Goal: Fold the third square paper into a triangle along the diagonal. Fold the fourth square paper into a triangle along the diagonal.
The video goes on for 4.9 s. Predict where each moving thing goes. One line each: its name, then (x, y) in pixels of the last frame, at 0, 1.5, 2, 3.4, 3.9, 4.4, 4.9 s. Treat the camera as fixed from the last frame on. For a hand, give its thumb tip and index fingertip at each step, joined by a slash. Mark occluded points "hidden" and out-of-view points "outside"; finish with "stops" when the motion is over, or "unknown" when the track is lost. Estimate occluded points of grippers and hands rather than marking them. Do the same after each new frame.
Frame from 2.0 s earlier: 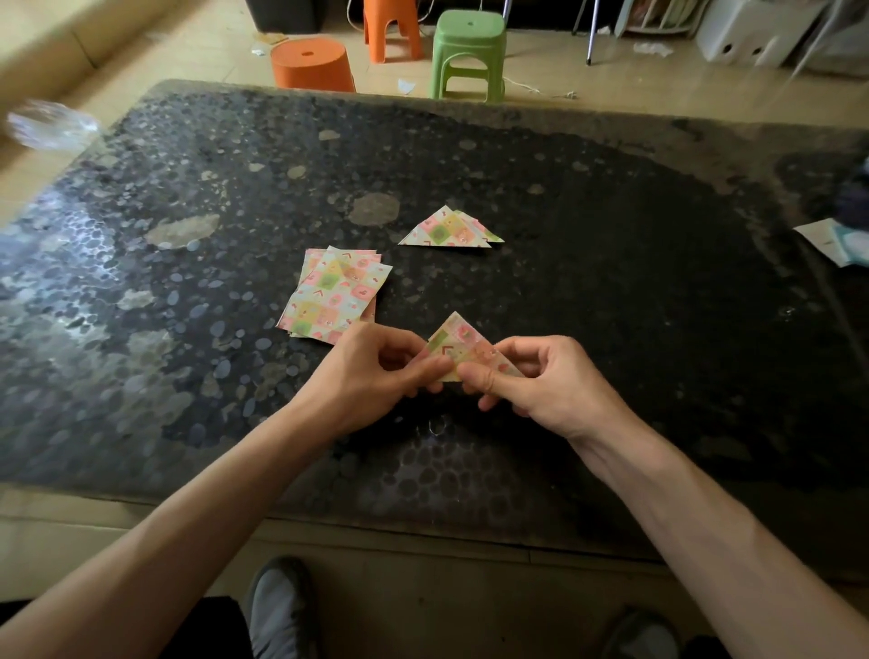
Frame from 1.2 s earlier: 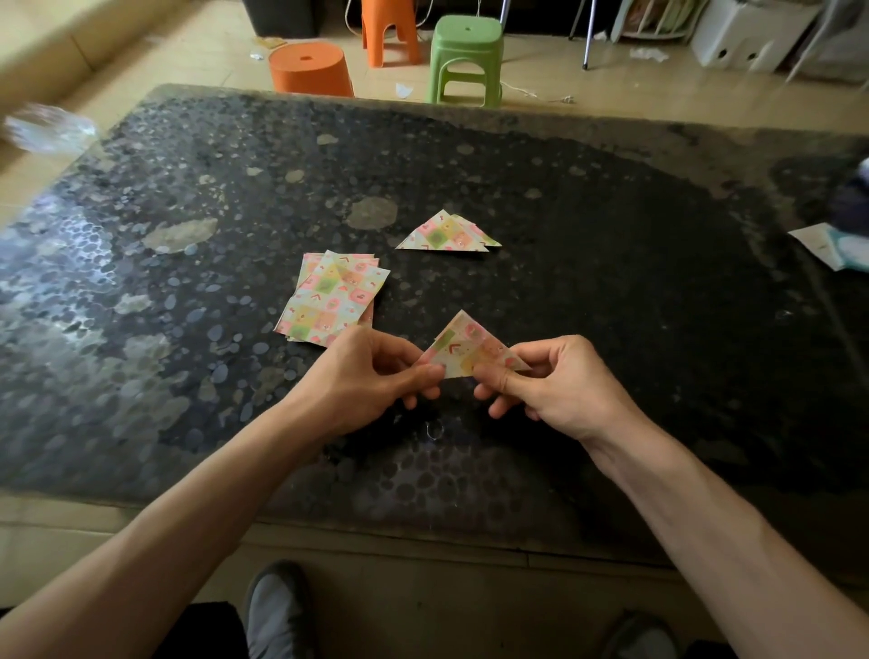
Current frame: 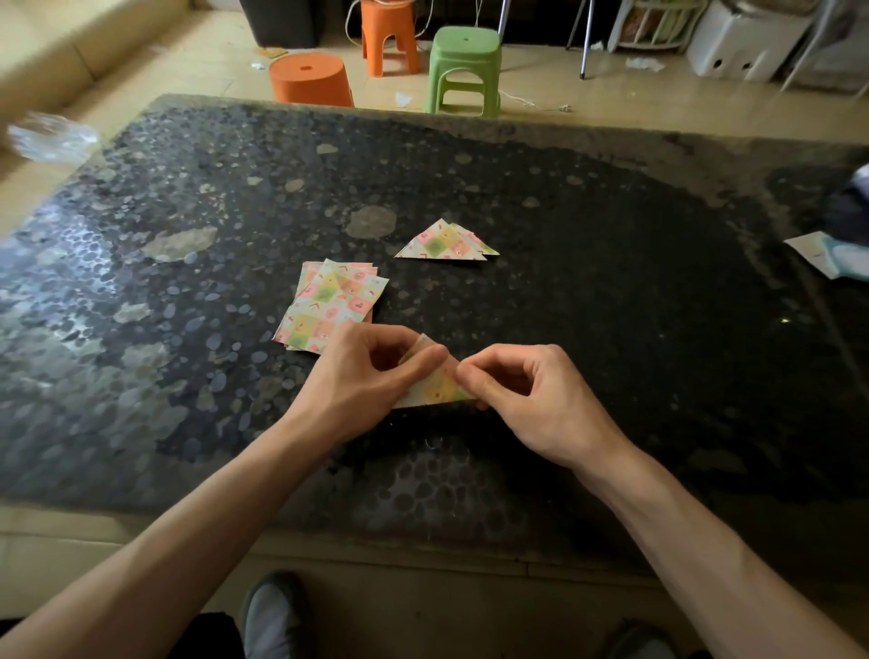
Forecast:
patterned paper triangle: (434, 382) (478, 261) (471, 244) stops
patterned square paper with white back: (331, 306) (331, 306) (331, 306) (455, 356) (469, 387) (471, 388) (486, 397)
left hand: (443, 346)/(450, 361) (421, 320)/(425, 297) (406, 300)/(412, 280) (445, 366)/(463, 342) (457, 412)/(476, 396) (424, 336)/(428, 307) (484, 455)/(488, 403)
right hand: (459, 370)/(451, 375) (525, 276)/(517, 269) (509, 245)/(514, 239) (486, 364)/(478, 346) (502, 406)/(486, 393) (505, 366)/(499, 368) (509, 376)/(515, 359)

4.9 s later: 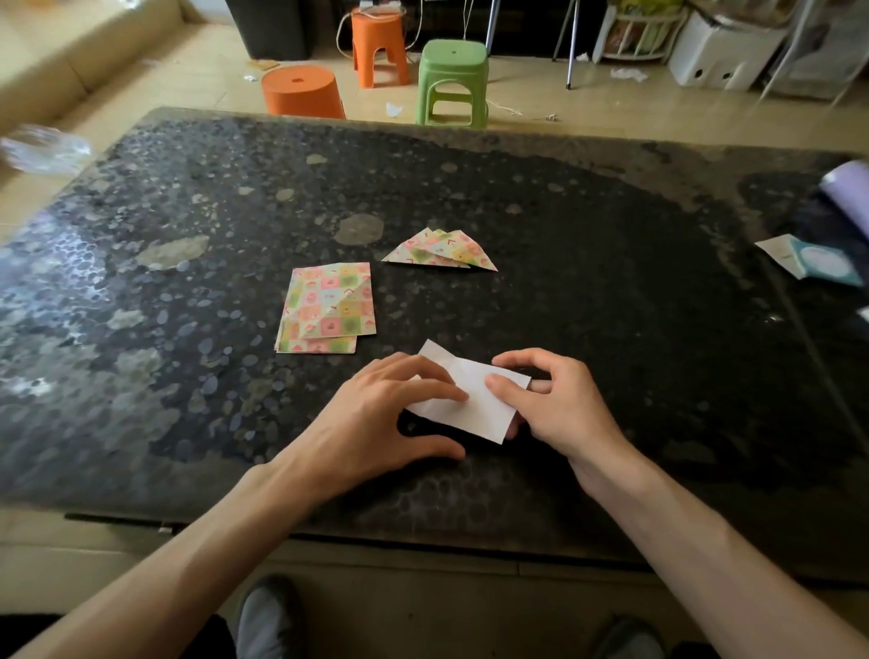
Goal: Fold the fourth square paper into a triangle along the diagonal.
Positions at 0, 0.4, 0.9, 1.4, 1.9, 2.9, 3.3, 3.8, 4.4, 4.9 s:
left hand: (464, 449)/(469, 399) (448, 433)/(453, 413) (439, 430)/(443, 407) (425, 467)/(443, 394) (430, 417)/(434, 410) (421, 390)/(418, 389) (419, 378)/(403, 385) stops
right hand: (490, 374)/(495, 358) (499, 385)/(497, 371) (511, 381)/(504, 364) (519, 364)/(495, 355) (489, 395)/(474, 379) (461, 384)/(473, 399) (461, 375)/(476, 381) (462, 372)/(475, 364) (463, 381)/(463, 368) (463, 384)/(463, 370)

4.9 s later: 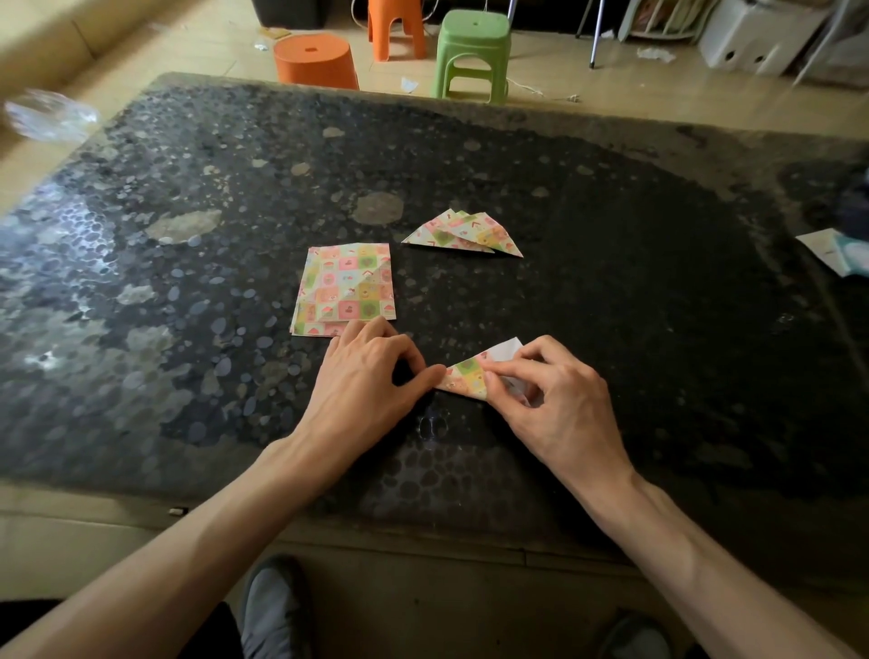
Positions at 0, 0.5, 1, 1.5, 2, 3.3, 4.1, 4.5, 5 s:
left hand: (445, 368)/(422, 374) (435, 361)/(418, 367) (438, 367)/(419, 368) (426, 366)/(422, 365) (435, 370)/(419, 368) (435, 379)/(444, 374) (444, 378)/(438, 372) stops
right hand: (489, 376)/(488, 361) (488, 376)/(490, 365) (489, 378)/(492, 372) (488, 379)/(495, 378) (489, 378)/(496, 377) (490, 381)/(497, 380) (478, 377)/(494, 379) (448, 383)/(495, 375) (439, 384)/(490, 373)

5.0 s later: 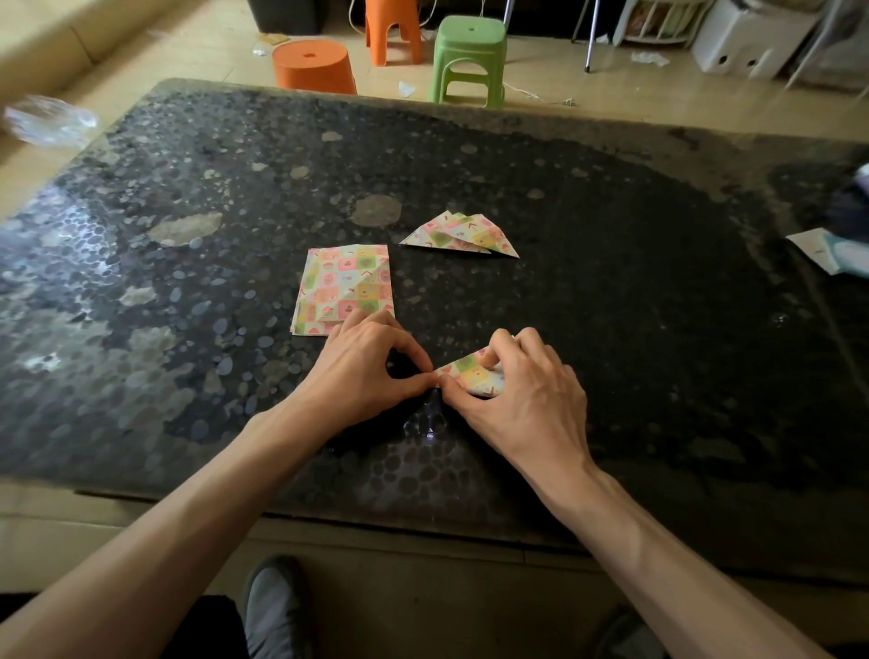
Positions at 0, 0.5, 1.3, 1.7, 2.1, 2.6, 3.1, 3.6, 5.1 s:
patterned square paper with white back: (478, 375) (479, 374) (480, 374) (483, 375) (485, 375) (486, 374) (487, 374) (492, 375) (499, 376)
left hand: (445, 377)/(434, 369) (429, 372)/(433, 367) (452, 374)/(428, 364) (447, 373)/(457, 373) (464, 379)/(455, 371) (471, 379)/(455, 369) (483, 384)/(453, 370) (482, 388)/(452, 372) (442, 369)/(430, 361)
right hand: (437, 381)/(487, 370) (443, 384)/(487, 369) (449, 382)/(485, 364) (455, 385)/(485, 363) (464, 386)/(486, 363) (472, 389)/(487, 358) (483, 389)/(486, 358) (498, 395)/(483, 352) (524, 411)/(532, 334)

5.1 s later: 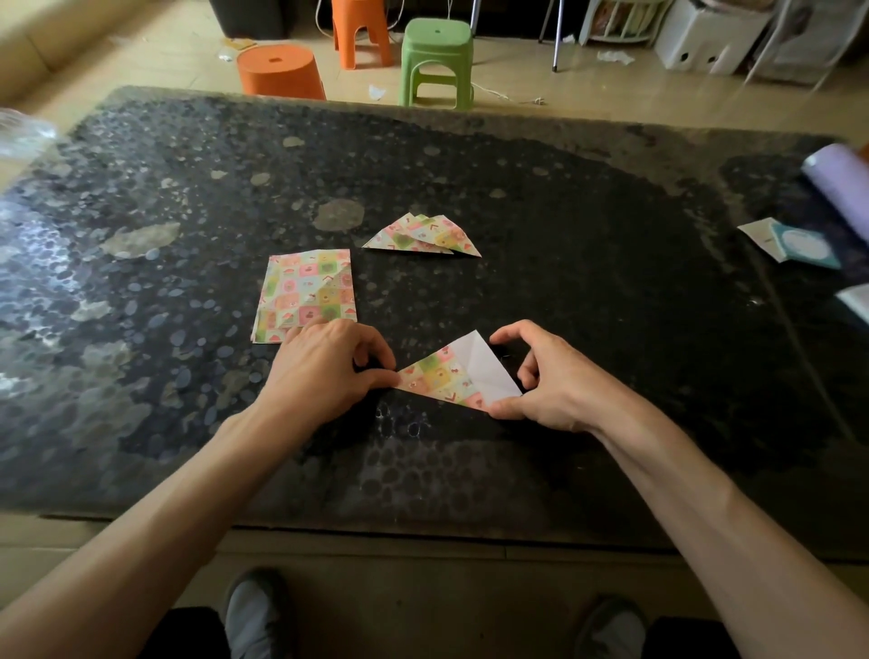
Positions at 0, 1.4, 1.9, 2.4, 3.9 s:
patterned square paper with white back: (462, 375) (434, 360) (443, 373) stops
left hand: (405, 370)/(392, 363) (418, 377)/(421, 378) (423, 397)/(436, 386) (430, 410)/(432, 402) (437, 412)/(433, 400)
right hand: (486, 408)/(493, 332) (478, 395)/(455, 374) (460, 424)/(452, 415) (449, 406)/(446, 401) (445, 398)/(453, 388)

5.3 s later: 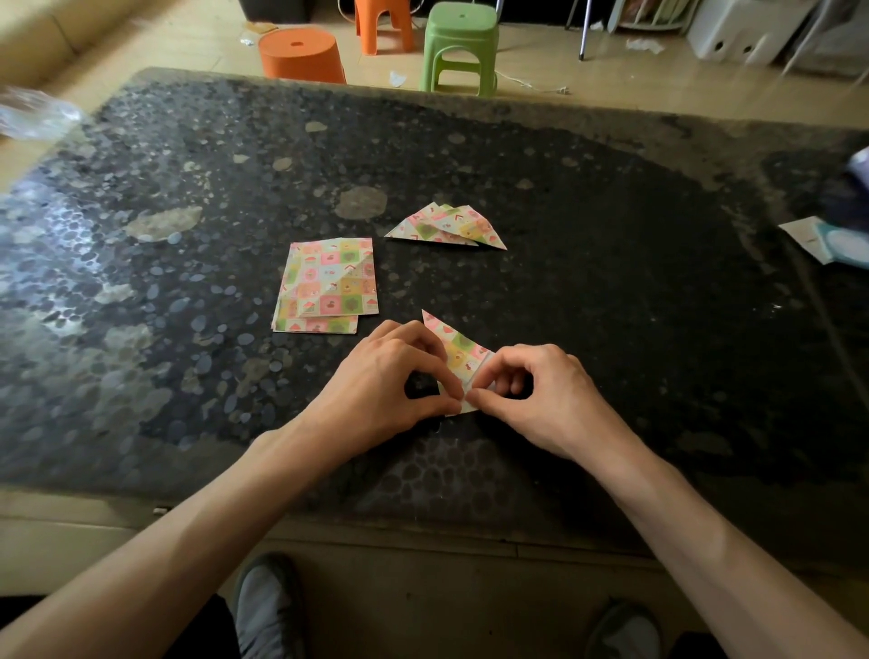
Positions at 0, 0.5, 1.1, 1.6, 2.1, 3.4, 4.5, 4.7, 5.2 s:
left hand: (463, 407)/(463, 394) (469, 405)/(460, 392) (470, 404)/(458, 389) (464, 405)/(458, 388) (464, 405)/(457, 392) (471, 406)/(451, 375) (468, 383)/(444, 308) (452, 353)/(455, 302) (428, 368)/(451, 366)
right hand: (469, 395)/(475, 390) (459, 408)/(475, 392) (456, 409)/(481, 392) (451, 407)/(478, 390) (468, 404)/(479, 379) (479, 399)/(480, 367) (485, 384)/(478, 340) (488, 389)/(491, 324) (490, 394)/(481, 389)

